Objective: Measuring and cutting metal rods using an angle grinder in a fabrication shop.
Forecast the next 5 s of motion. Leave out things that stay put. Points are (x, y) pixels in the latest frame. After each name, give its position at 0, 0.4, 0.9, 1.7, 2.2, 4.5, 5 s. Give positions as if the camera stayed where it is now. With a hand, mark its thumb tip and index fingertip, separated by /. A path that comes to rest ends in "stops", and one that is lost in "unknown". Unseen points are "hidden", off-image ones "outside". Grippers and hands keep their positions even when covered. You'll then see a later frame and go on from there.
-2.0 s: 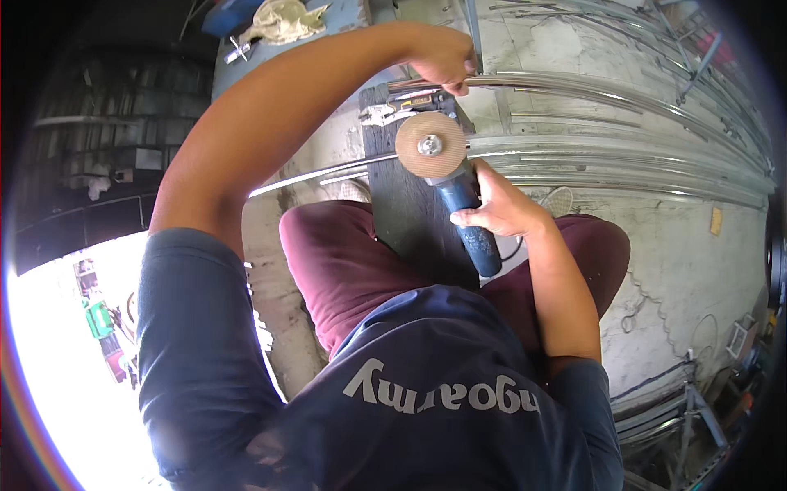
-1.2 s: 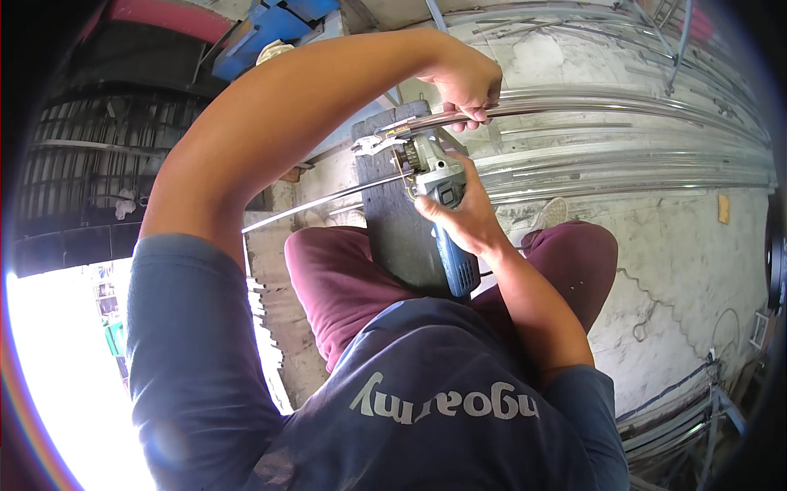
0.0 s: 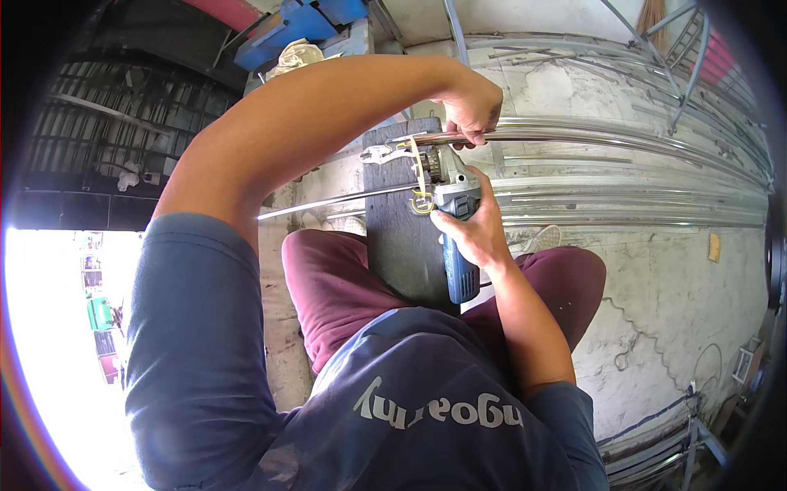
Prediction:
blue angle grinder: (455, 221) (454, 221) (453, 221) (422, 255) (431, 275) (368, 246) (368, 246)
long shiny steel rod: (578, 135) (575, 134) (571, 134) (506, 163) (342, 249) (319, 279) (281, 284)
left hand: (481, 145)/(474, 137) (476, 150)/(476, 135) (468, 151)/(468, 136) (374, 176)/(390, 171) (331, 257)/(326, 237) (328, 289)/(313, 273) (294, 303)/(278, 290)
right hand: (436, 211)/(461, 166) (435, 211)/(460, 165) (434, 212)/(458, 166) (417, 245)/(415, 247) (410, 263)/(413, 242) (417, 295)/(435, 276) (438, 157)/(443, 155)

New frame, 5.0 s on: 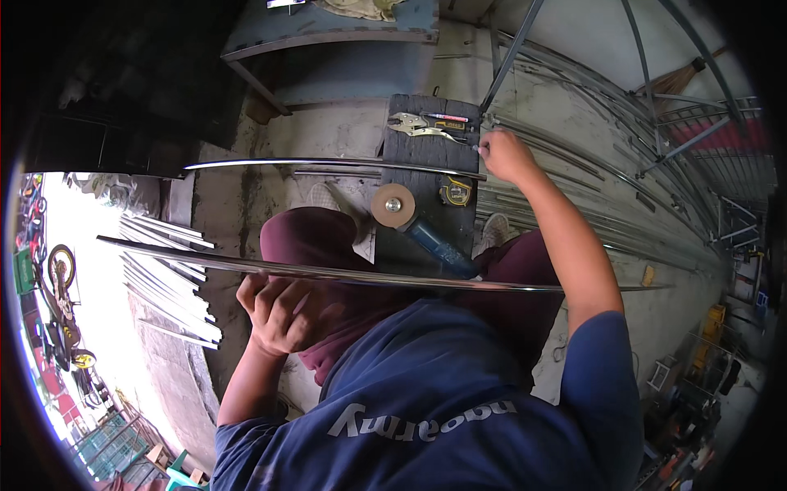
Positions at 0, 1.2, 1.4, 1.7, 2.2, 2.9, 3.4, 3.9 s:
long shiny steel rod: (393, 279) (393, 279) (393, 279) (393, 279) (393, 279) (360, 253) (376, 278) (416, 264)
yellow and black tape measure: (455, 193) (474, 171) (495, 197) (448, 352) (519, 328) (547, 321) (543, 316) (552, 298)
white and red marker pen: (450, 118) (484, 150) (517, 188) (448, 402) (531, 270) (564, 286) stops
left hand: (333, 306)/(317, 290) (272, 290)/(257, 294) (334, 323)/(315, 313) (433, 347)/(427, 316) (141, 260)/(145, 252) (96, 222)/(106, 225) (155, 238)/(139, 212) (397, 290)/(405, 254)
right hand: (482, 153)/(485, 151) (474, 193)/(478, 164) (493, 215)/(488, 187) (423, 378)/(456, 319) (517, 269)/(537, 241) (541, 276)/(560, 256) (532, 283)/(551, 282) (537, 284)/(554, 282)

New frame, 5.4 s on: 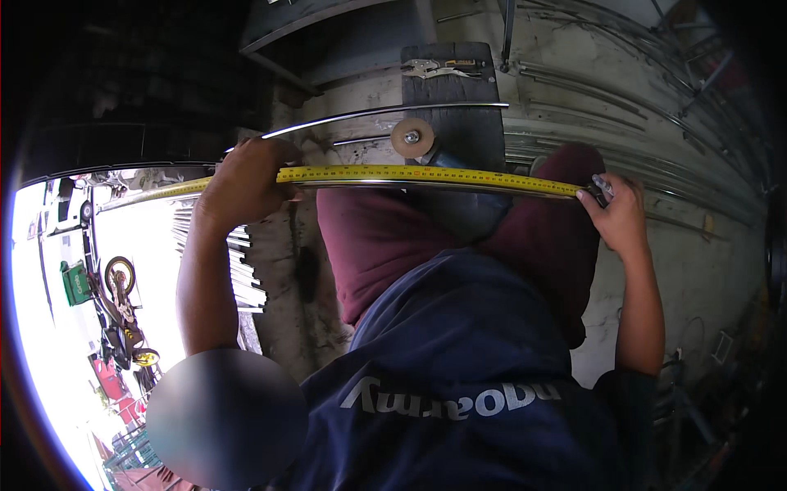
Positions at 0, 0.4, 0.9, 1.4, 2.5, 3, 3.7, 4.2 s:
long shiny steel rod: (412, 185) (450, 183) (485, 186) (491, 186) (472, 182) (474, 185) (447, 187) (470, 190)
yellow and black tape measure: (594, 194) (598, 194) (598, 194) (599, 195) (607, 199) (609, 215) stops
white and red marker pen: (604, 185) (602, 183) (601, 184) (600, 185) (599, 209) (612, 363) (647, 328) (546, 215)
left hand: (293, 194)/(297, 162) (302, 196)/(301, 164) (451, 191)/(450, 164) (424, 192)/(423, 163) (417, 177)/(400, 177) (412, 179)/(397, 181) stops
right hand: (583, 191)/(598, 184) (584, 193)/(599, 181) (584, 192)/(600, 192) (584, 193)/(599, 187) (586, 200)/(603, 200) (590, 334)/(610, 316) (639, 306)/(639, 280) (505, 205)/(506, 191)

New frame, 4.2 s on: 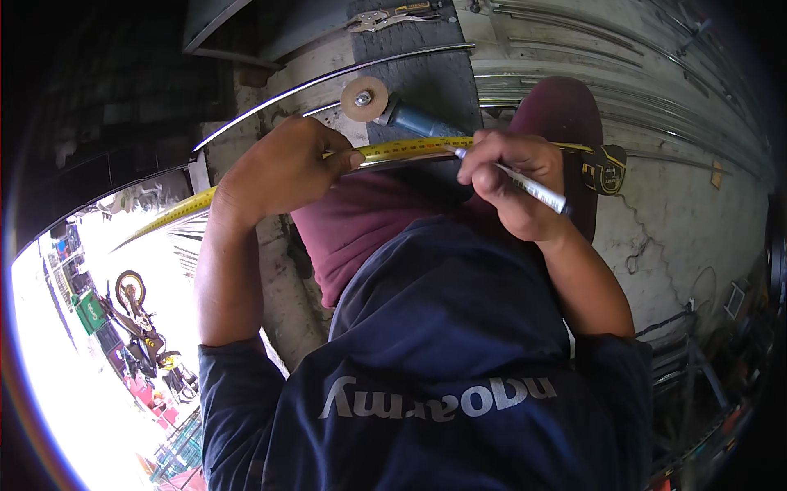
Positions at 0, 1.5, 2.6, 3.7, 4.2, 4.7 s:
long shiny steel rod: (406, 162) (395, 165) (399, 144) stops
yellow and black tape measure: (604, 169) (607, 169) (534, 148) (533, 89) (415, 161) (381, 180)
white and red marker pen: (516, 180) (456, 206) (560, 170) (579, 79) (458, 103) (427, 116)
left hand: (355, 159)/(346, 158) (357, 159)/(349, 158) (452, 142)/(448, 97) (289, 122)/(277, 107) (330, 133)/(321, 100) (340, 139)/(333, 105)
right hand: (458, 172)/(458, 153) (420, 175)/(437, 176) (518, 163)/(563, 124) (543, 75)/(550, 51) (507, 47)/(448, 119) (432, 86)/(416, 127)

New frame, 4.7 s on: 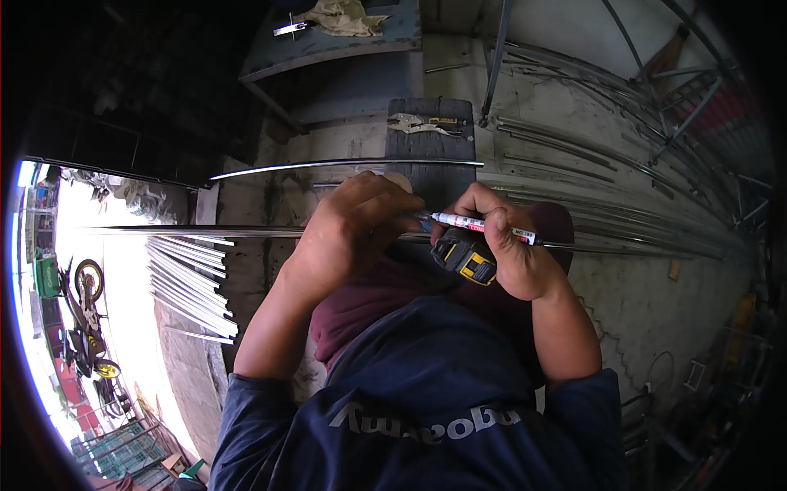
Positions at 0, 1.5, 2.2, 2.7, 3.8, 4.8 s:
long shiny steel rod: (421, 237) (421, 237) (421, 237) (448, 248) (427, 153) (407, 153)
yellow and black tape measure: (465, 257) (536, 143) (399, 32) (386, 28) stops
white and red marker pen: (480, 226) (388, 25) hidden hidden hidden hidden
left hand: (407, 224)/(417, 201) (420, 43)/(405, 35) (403, 25)/(397, 39) (403, 78)/(381, 91) (346, 149)/(336, 147) (350, 178)/(322, 158)
right hand: (499, 215)/(461, 230) (525, 169)/(530, 143) (539, 163)/(557, 120) (508, 277)/(513, 249) (560, 174)/(564, 172) (539, 163)/(545, 160)

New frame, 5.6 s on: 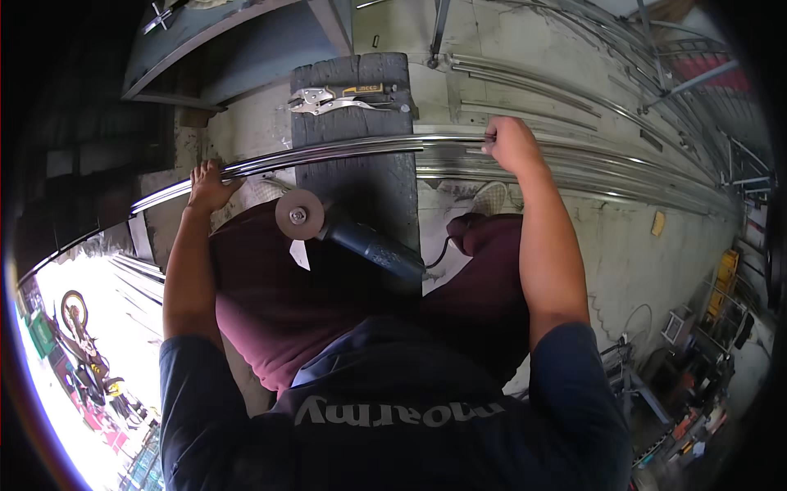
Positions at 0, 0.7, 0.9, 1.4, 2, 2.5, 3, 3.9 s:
blue angle grinder: (350, 237) (350, 237) (350, 237) (350, 237) (399, 195) (524, 141) (523, 143) (532, 144)
long shiny steel rod: (412, 139) (409, 142) (408, 142) (407, 141) (428, 135) (414, 134) (402, 140) (399, 142)
left hand: (241, 181)/(216, 162) (235, 182)/(216, 168) (250, 181)/(236, 158) (265, 175)/(264, 155) (266, 173)/(267, 155) (263, 173)/(262, 151) (382, 174)/(375, 127) (393, 160)/(383, 137)
right hand: (487, 148)/(491, 140) (486, 141)/(489, 132) (489, 136)/(488, 131) (478, 144)/(476, 129) (409, 227)/(414, 198) (507, 129)/(509, 129) (509, 128)/(511, 130) (536, 132)/(535, 131)

